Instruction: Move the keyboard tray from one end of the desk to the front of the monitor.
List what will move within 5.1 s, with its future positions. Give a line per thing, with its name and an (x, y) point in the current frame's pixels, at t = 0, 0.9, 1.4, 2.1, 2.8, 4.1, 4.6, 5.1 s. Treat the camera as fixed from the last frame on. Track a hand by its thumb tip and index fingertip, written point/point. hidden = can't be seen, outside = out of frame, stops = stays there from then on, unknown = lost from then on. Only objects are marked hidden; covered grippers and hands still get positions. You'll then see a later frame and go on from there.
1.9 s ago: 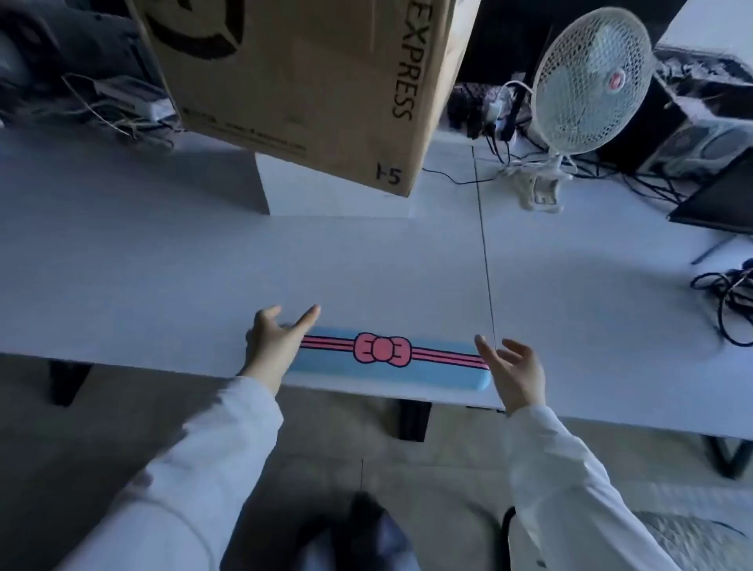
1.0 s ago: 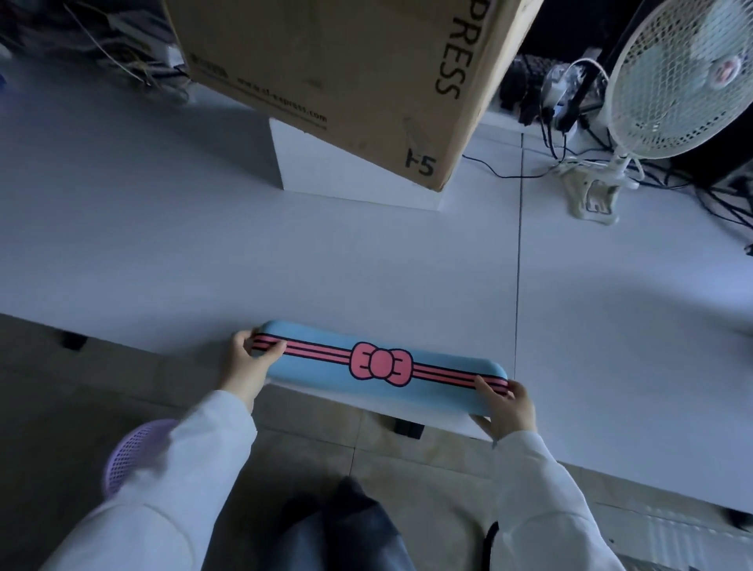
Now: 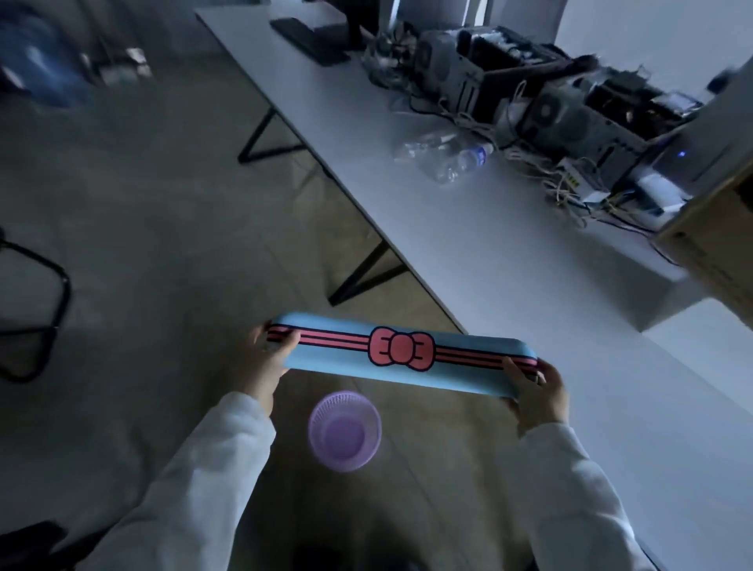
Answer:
light blue wrist rest with pink bow: (401, 353) (212, 214) (168, 163) (198, 67) (204, 26) (262, 31) (265, 54) (268, 62)
left hand: (297, 328)/(279, 320) (100, 209)/(90, 211) (70, 149)/(65, 153) (127, 49)/(120, 50) (154, 3)/(153, 10) (248, 6)/(251, 10) (261, 25)/(265, 28) (265, 31)/(266, 36)
right hand: (499, 357)/(517, 354) (300, 194)/(319, 194) (245, 148)/(270, 153) (255, 60)/(275, 69) (245, 23)/(264, 33) (271, 32)/(279, 45) (265, 57)/(267, 69) (268, 62)/(272, 81)

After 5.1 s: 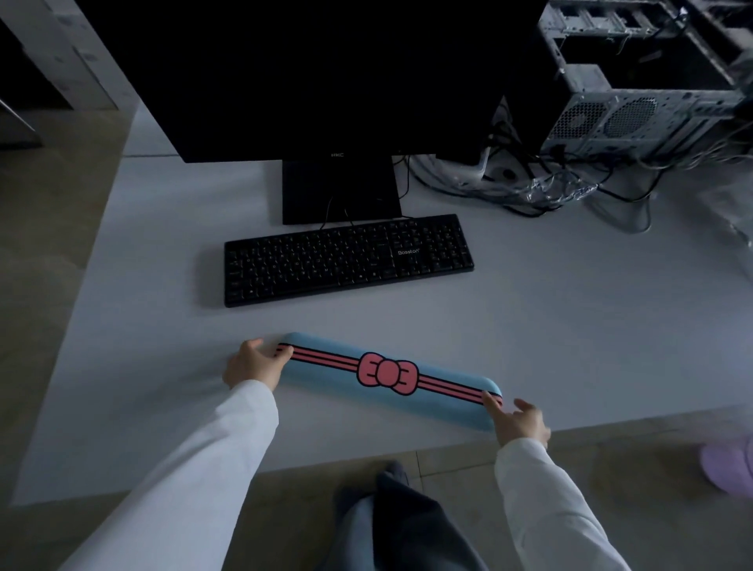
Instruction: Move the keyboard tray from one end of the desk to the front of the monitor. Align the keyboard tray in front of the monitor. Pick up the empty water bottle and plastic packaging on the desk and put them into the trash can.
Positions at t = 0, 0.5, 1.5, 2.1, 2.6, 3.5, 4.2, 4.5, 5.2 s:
light blue wrist rest with pink bow: (387, 377) (385, 374) (375, 347) (375, 351) (374, 346) (374, 346) hidden hidden hidden
left hand: (290, 345)/(262, 343) (301, 367)/(273, 362) (299, 339)/(294, 333) (356, 348)/(352, 324) (270, 375)/(247, 352) (698, 351)/(680, 351) outside outside outside/(730, 217)
right hand: (482, 391)/(511, 399) (477, 378)/(485, 379) (452, 313)/(467, 299) (392, 337)/(396, 312) (461, 338)/(468, 307) outside outside outside outside

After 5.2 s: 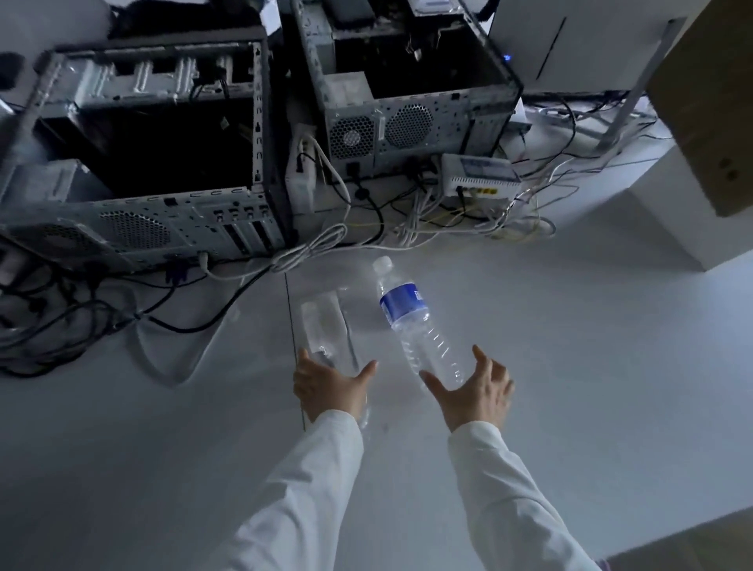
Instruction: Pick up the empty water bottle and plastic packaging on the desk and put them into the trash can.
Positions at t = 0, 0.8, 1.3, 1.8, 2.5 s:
clear water bottle with blue label: (415, 326) (473, 364) outside outside outside
clear plastic packaging: (332, 347) (393, 387) (628, 543) outside (549, 570)
left hand: (374, 360)/(301, 351) (403, 398)/(395, 389) (638, 566)/(630, 533) outside outside/(550, 556)
right hand: (423, 370)/(478, 343) (465, 416)/(489, 415) outside outside outside

